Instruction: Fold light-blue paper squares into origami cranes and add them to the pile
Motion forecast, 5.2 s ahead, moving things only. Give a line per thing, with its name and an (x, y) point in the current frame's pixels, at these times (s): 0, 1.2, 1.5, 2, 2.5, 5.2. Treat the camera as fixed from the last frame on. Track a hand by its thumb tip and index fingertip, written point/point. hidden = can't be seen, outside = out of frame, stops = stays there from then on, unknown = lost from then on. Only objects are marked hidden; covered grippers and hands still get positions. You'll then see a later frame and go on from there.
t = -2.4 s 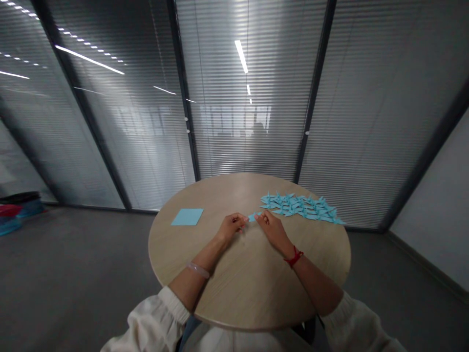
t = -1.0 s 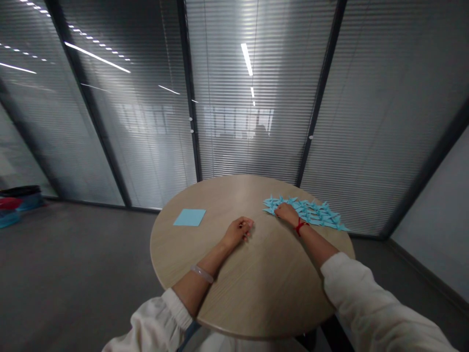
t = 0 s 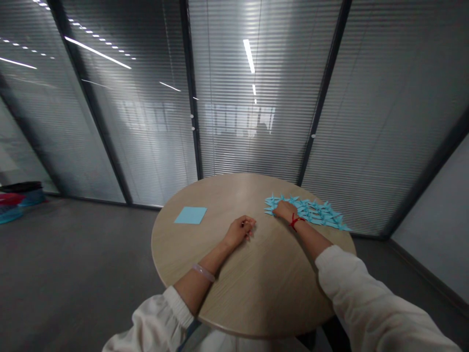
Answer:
left hand: (256, 223)/(255, 224) (251, 244)/(249, 229) unknown

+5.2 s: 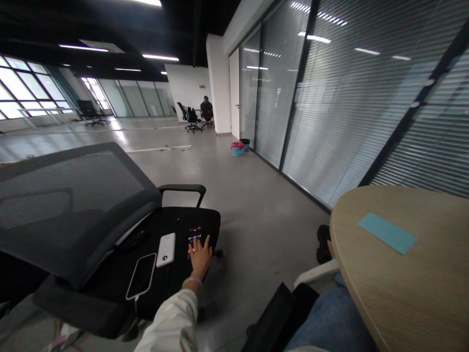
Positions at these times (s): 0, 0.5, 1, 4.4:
left hand: (210, 247)/(207, 236) (252, 232)/(252, 227) (314, 239)/(314, 230) unknown

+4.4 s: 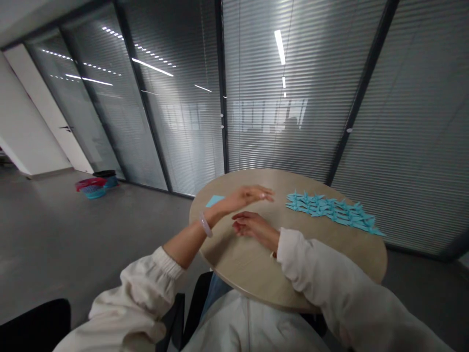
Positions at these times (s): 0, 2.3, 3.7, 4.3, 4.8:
left hand: (262, 195)/(267, 200) (2, 198)/(47, 241) (265, 218)/(266, 212) (260, 216)/(257, 209) (260, 216)/(257, 209)

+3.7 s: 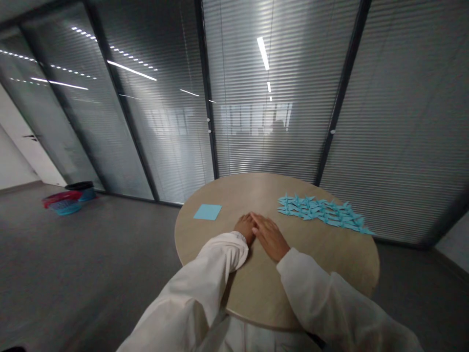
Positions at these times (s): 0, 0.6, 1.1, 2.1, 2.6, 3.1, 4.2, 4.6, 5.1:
light-blue paper square: (207, 212) (207, 212) (207, 212) (207, 212) (207, 212) (207, 212) (210, 208) (219, 198) (256, 208)
left hand: (258, 228)/(259, 221) (253, 226)/(250, 217) (253, 226)/(250, 218) (253, 226)/(249, 218) (252, 225)/(250, 217) (223, 214)/(215, 208) (211, 210)/(210, 213) (213, 197)/(216, 202) (249, 204)/(246, 212)
right hand: (256, 230)/(251, 216) (262, 232)/(264, 221) unknown

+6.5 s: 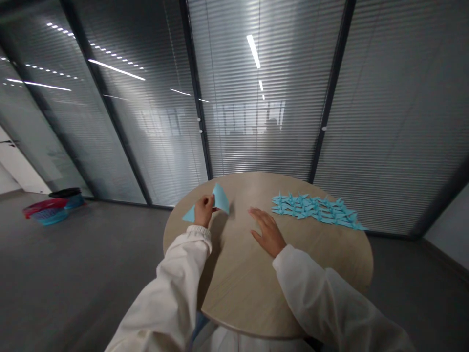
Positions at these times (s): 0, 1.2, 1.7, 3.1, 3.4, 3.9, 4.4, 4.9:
light-blue paper square: (220, 199) (251, 226) (254, 225) (255, 229) (255, 229) (256, 230) (253, 227) (254, 226)
left hand: (213, 195)/(215, 201) (251, 219)/(255, 224) (258, 227)/(254, 227) (257, 226)/(252, 232) (257, 227)/(253, 232) (258, 227)/(253, 233) (251, 221)/(248, 216) (249, 219)/(246, 217)
right hand: (254, 230)/(248, 212) (257, 220)/(258, 215) (254, 222)/(256, 215) (256, 220)/(258, 220) (256, 219)/(257, 220) (257, 221)/(256, 216) (260, 218)/(259, 217) (261, 218)/(260, 217)

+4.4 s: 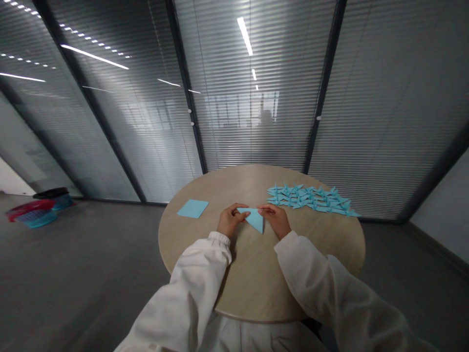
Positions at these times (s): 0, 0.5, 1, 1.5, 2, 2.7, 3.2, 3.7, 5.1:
light-blue paper square: (254, 218) (254, 218) (251, 220) (244, 223) (246, 218) (251, 211) (252, 206) (254, 203) (249, 214)
left hand: (250, 213)/(247, 208) (248, 210)/(245, 209) (242, 207)/(240, 207) (238, 203)/(237, 208) (245, 207)/(242, 216) (250, 211)/(253, 225) (252, 212)/(250, 223) (251, 212)/(251, 222) (248, 210)/(244, 220)
right hand: (259, 210)/(258, 209) (260, 210)/(259, 208) (257, 214)/(257, 213) (251, 222)/(253, 222) (254, 217)/(256, 216) (259, 211)/(261, 211) (260, 208)/(263, 208) (263, 206)/(265, 205) (255, 216)/(257, 214)

